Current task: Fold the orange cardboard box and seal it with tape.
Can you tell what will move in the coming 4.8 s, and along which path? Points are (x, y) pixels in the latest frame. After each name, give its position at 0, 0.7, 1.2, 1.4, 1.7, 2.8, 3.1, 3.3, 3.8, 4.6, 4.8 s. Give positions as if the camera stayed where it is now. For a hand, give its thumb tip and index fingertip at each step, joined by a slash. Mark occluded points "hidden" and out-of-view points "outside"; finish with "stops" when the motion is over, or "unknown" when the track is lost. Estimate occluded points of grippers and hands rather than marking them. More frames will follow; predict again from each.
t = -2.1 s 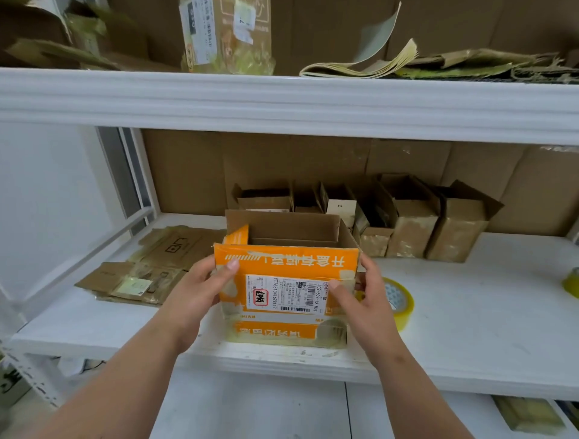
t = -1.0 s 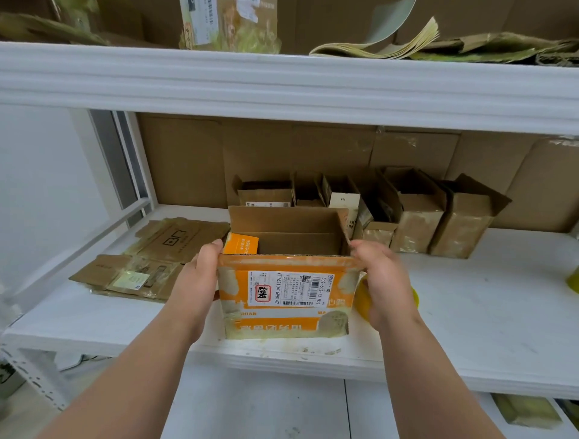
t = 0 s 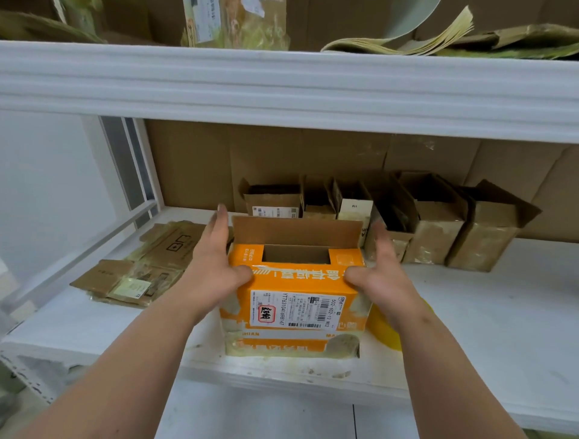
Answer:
orange cardboard box: (295, 290) (297, 299) (300, 300) (297, 298) (299, 299) (295, 297) (294, 300) (298, 297) stops
yellow tape roll: (396, 324) (396, 324) (396, 324) (396, 324) (396, 324) (402, 232) (321, 228) (296, 235) (268, 234) (270, 225) (285, 241)
left hand: (253, 271)/(223, 203) (274, 271)/(259, 244) (276, 270)/(271, 240) (286, 275)/(283, 243) (297, 287)/(285, 249) (276, 263)/(278, 259) (260, 246)/(272, 239) (231, 239)/(247, 220) (234, 234)/(234, 243) (212, 227)/(220, 237) (208, 230)/(216, 237)
right hand: (344, 272)/(375, 215) (339, 269)/(339, 254) (340, 269)/(335, 254) (338, 267)/(331, 252) (325, 269)/(326, 258) (374, 243)/(377, 244) (301, 250)/(304, 240) (276, 256)/(279, 241) (249, 254)/(261, 248) (254, 230)/(276, 223) (285, 257)/(294, 243)

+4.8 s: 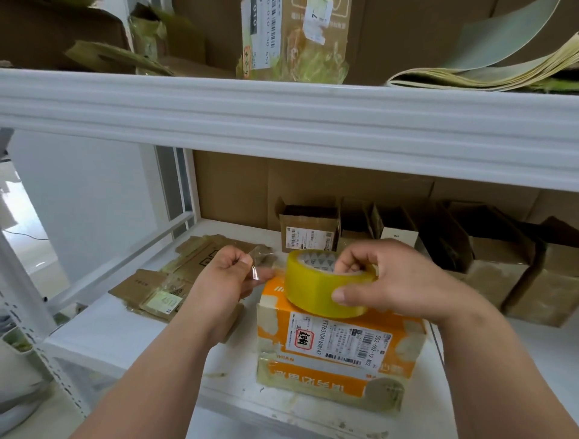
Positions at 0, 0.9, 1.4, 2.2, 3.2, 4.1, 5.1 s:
orange cardboard box: (337, 339) (337, 339) (337, 339) (337, 339) (337, 339) (339, 330) (333, 327)
yellow tape roll: (329, 282) (374, 283) (445, 274) (516, 300) (468, 331) (463, 328) (447, 340)
left hand: (245, 255)/(253, 264) (248, 260)/(256, 270) (256, 263)/(265, 277) (257, 268)/(265, 278) (259, 275)/(261, 276) (279, 263)/(277, 292) (392, 320)/(368, 273)
right hand: (327, 298)/(337, 283) (378, 315)/(376, 275) (452, 294)/(413, 252) (538, 280)/(475, 252) (441, 290)/(449, 294) (433, 294)/(438, 291) (382, 286)/(414, 295)

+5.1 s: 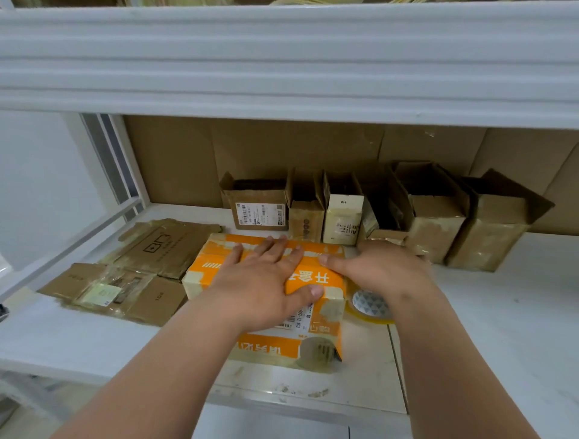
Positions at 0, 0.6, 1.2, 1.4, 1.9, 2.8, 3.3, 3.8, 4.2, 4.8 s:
orange cardboard box: (270, 299) (268, 283) (260, 277) (256, 277) (269, 277) (294, 259) (313, 250) stops
yellow tape roll: (375, 297) (363, 305) (294, 343) (284, 345) (306, 372) (314, 345) (312, 341) (308, 340) (306, 339) (311, 339)
green utility knife: hidden hidden (331, 305) (331, 305) (331, 305) (331, 294) (367, 283) (387, 265) (331, 285) (312, 281)
left hand: (320, 285)/(303, 241) (284, 283)/(296, 238) (263, 279)/(269, 243) (274, 284)/(264, 246) (286, 276)/(276, 240) (303, 293)/(281, 234) (318, 295)/(287, 271) (314, 295)/(293, 283) (309, 292)/(297, 291) (314, 290)/(305, 294)
right hand: (314, 252)/(352, 257) (358, 285)/(342, 266) (303, 356)/(295, 319) (291, 348)/(284, 351) (303, 364)/(297, 361) (336, 284)/(333, 279) (368, 283)/(360, 280) (373, 275)/(378, 257) (332, 289)/(311, 277) (319, 283)/(303, 276)

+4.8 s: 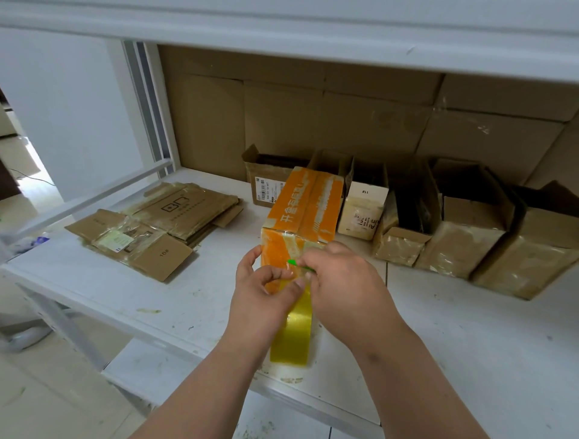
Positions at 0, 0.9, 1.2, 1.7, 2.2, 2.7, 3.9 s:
yellow tape roll: (292, 324) (286, 320) (285, 320) (278, 317) (276, 317) (275, 283) (403, 245)
green utility knife: (299, 264) (357, 287) (351, 303) (356, 304) (362, 307) (370, 309) (370, 309)
left hand: (306, 275)/(297, 278) (287, 270)/(291, 275) (289, 266)/(292, 275) (283, 271)/(286, 275) (281, 270)/(284, 275) (254, 229)/(256, 234) (241, 198)/(230, 188)
right hand: (310, 269)/(295, 258) (358, 288)/(350, 283) (353, 307)/(347, 287) (295, 245)/(321, 213) (303, 254)/(322, 213) (278, 307)/(283, 290) (398, 226)/(396, 224)

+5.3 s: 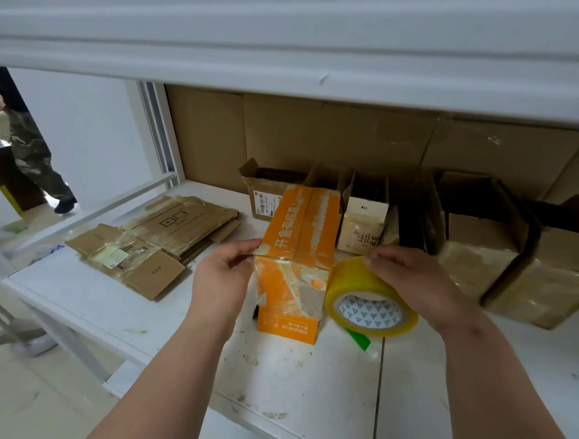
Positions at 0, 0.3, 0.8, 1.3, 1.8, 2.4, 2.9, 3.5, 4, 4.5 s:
orange cardboard box: (297, 259) (296, 258) (298, 257) (288, 255) (286, 252) (284, 250) (273, 244) stops
yellow tape roll: (370, 298) (358, 301) (357, 305) (323, 315) (300, 320) (289, 324) (254, 316) (246, 326) (248, 320) (248, 320)
green utility knife: (358, 338) (358, 338) (358, 338) (358, 338) (358, 338) (358, 338) (358, 338) (358, 338) (358, 338) (337, 309)
left hand: (251, 258)/(261, 237) (269, 224)/(262, 238) (250, 238)/(262, 239) (244, 252)/(230, 224) (272, 277)/(227, 213) (241, 253)/(211, 225) (255, 249)/(216, 216) (242, 251)/(213, 217) (234, 273)/(221, 265) (238, 281)/(238, 280)
right hand: (363, 253)/(361, 272) (356, 256)/(353, 274) (358, 262)/(353, 280) (330, 277)/(329, 298) (310, 310)/(301, 300) (296, 315)/(286, 300) (256, 311)/(246, 291) (253, 326)/(242, 314) (255, 320)/(249, 312) (338, 314)/(341, 305)

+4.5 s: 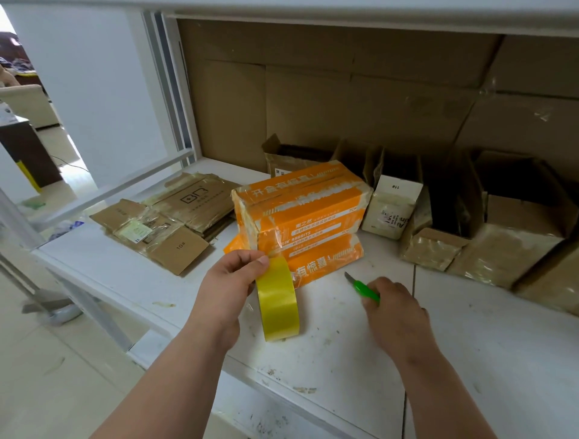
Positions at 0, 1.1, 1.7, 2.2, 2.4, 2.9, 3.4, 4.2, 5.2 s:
orange cardboard box: (301, 223) (301, 223) (301, 223) (301, 223) (294, 217) (295, 217) (290, 216) stops
yellow tape roll: (278, 298) (276, 295) (278, 299) (276, 299) (280, 298) (284, 294) (276, 298) (280, 308) (315, 295)
green utility knife: (365, 290) (295, 250) (330, 283) (341, 282) stops
left hand: (267, 259)/(267, 258) (265, 255)/(266, 257) (262, 251)/(269, 257) (260, 249)/(265, 256) (249, 224)/(221, 205) (265, 237)/(265, 213) (252, 236)/(259, 210) (276, 263)/(274, 255) (292, 263)/(300, 262)
right hand: (365, 295)/(367, 287) (293, 243)/(293, 248) (324, 271)/(323, 264) (273, 255)/(271, 256) (278, 253)/(274, 258) (286, 245)/(285, 252) (272, 248)/(271, 255) (277, 257)/(270, 263) (307, 292)/(311, 254)

